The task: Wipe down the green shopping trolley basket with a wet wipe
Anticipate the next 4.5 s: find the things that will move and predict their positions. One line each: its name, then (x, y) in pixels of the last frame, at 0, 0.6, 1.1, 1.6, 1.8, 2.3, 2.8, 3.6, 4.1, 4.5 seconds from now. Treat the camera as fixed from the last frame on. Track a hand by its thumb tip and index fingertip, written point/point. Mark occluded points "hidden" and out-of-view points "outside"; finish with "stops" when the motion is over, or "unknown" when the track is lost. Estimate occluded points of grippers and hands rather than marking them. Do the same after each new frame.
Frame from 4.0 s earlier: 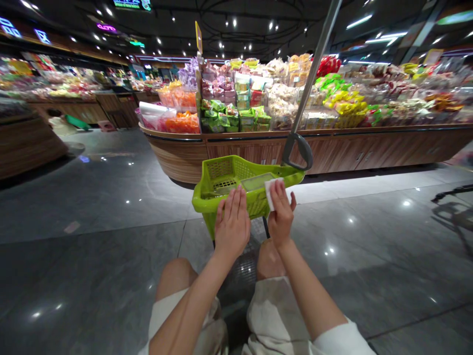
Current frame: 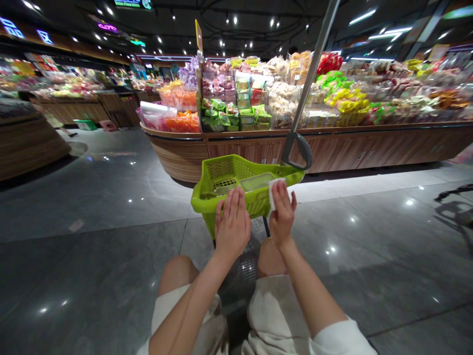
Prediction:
white wet wipe: (274, 193) (270, 190) (288, 183) (277, 197) (293, 199) (299, 193) (286, 194) (284, 197) (288, 195) (293, 195)
left hand: (246, 213)/(242, 189) (245, 212)/(242, 188) (241, 215)/(240, 193) (269, 214)/(269, 187) (277, 212)/(275, 188) (274, 209)/(279, 185) stops
right hand: (277, 205)/(274, 186) (279, 204)/(269, 185) (299, 195)/(283, 180) (289, 216)/(276, 190) (304, 220)/(295, 196) (304, 213)/(296, 188) (294, 214)/(288, 187) (294, 217)/(284, 191) (299, 216)/(285, 192) (302, 218)/(290, 191)

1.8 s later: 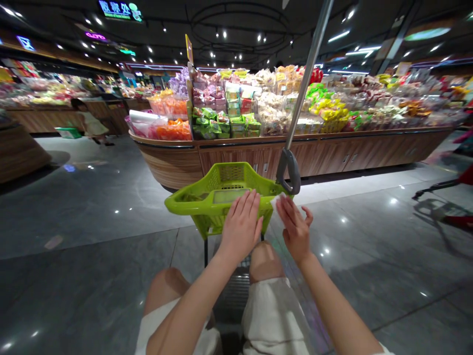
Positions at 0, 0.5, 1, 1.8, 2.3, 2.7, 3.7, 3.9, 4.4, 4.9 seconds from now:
green shopping trolley: (229, 200) (233, 198) (233, 198) (233, 199) (232, 199) (233, 199) (234, 200) (236, 204) stops
white wet wipe: (278, 204) (283, 198) (271, 199) (269, 203) (273, 200) (278, 201) (288, 203) (275, 206) (289, 202) (279, 209)
left hand: (263, 217)/(260, 195) (261, 215)/(264, 191) (264, 214)/(264, 192) (263, 215)/(264, 193) (263, 216)/(263, 192) (264, 216)/(264, 193) (266, 217)/(266, 193) (267, 218)/(268, 194) (270, 220)/(270, 193) (271, 225)/(268, 200)
right hand: (289, 223)/(278, 201) (289, 216)/(279, 193) (280, 218)/(272, 193) (280, 221)/(269, 197) (284, 220)/(270, 198) (287, 221)/(275, 197) (292, 223)/(285, 196) (285, 222)/(273, 199) (288, 216)/(282, 193) (289, 227)/(280, 202)

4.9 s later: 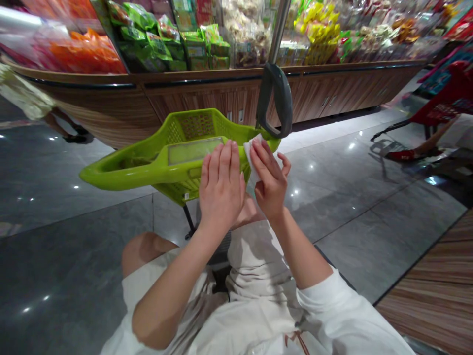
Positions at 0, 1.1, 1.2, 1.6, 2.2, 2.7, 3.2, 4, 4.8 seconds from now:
green shopping trolley: (194, 155) (196, 168) stops
white wet wipe: (253, 154) (267, 182) (266, 183) (276, 177) (264, 182) (274, 175) (280, 175) (263, 181) (264, 181)
left hand: (244, 175)/(238, 142) (255, 198)/(251, 165) stops
right hand: (266, 174)/(254, 143) (280, 201)/(269, 172) (278, 204)/(264, 176) (284, 198)/(271, 168) (276, 201)/(263, 172) (282, 199)/(268, 170) (284, 197)/(275, 165) (272, 202)/(262, 171) (277, 200)/(262, 172)

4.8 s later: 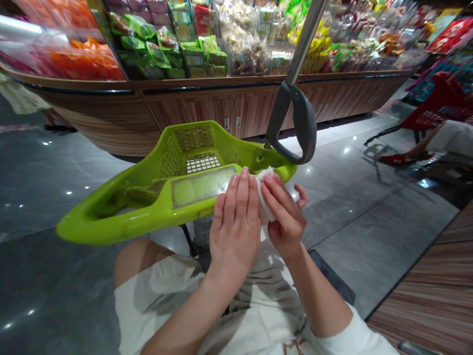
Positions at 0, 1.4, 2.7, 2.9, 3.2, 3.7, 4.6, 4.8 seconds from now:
white wet wipe: (265, 190) (264, 189) (266, 191) (289, 182) (274, 187) (286, 180) (266, 189) (280, 182)
right hand: (278, 208)/(263, 182) (272, 212)/(265, 184) (276, 213)/(261, 187) (292, 204)/(284, 175) (283, 209)/(271, 181) (288, 202)/(279, 173) (278, 210)/(266, 179) (286, 205)/(274, 176)

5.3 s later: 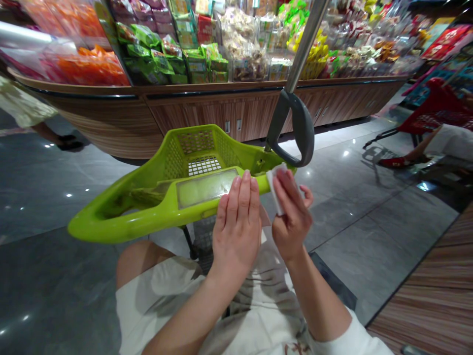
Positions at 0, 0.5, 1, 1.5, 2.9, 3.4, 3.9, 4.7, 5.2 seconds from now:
white wet wipe: (277, 186) (263, 192) (278, 185) (285, 185) (284, 184) (279, 188) (266, 194) (280, 187) (288, 185)
right hand: (282, 209)/(273, 179) (273, 214)/(260, 187) (285, 209)/(274, 178) (288, 208)/(281, 178) (288, 207)/(276, 180) (285, 208)/(276, 180) (279, 212)/(266, 187) (287, 208)/(276, 181) (290, 207)/(285, 178)

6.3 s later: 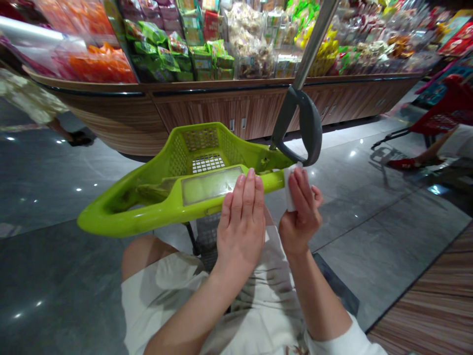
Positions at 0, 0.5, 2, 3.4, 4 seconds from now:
white wet wipe: (291, 185) (267, 190) (269, 192) (268, 190) (295, 187)
right hand: (290, 208)/(287, 178) (278, 210)/(268, 187) (281, 211)/(268, 186) (275, 212)/(265, 187) (296, 203)/(298, 176)

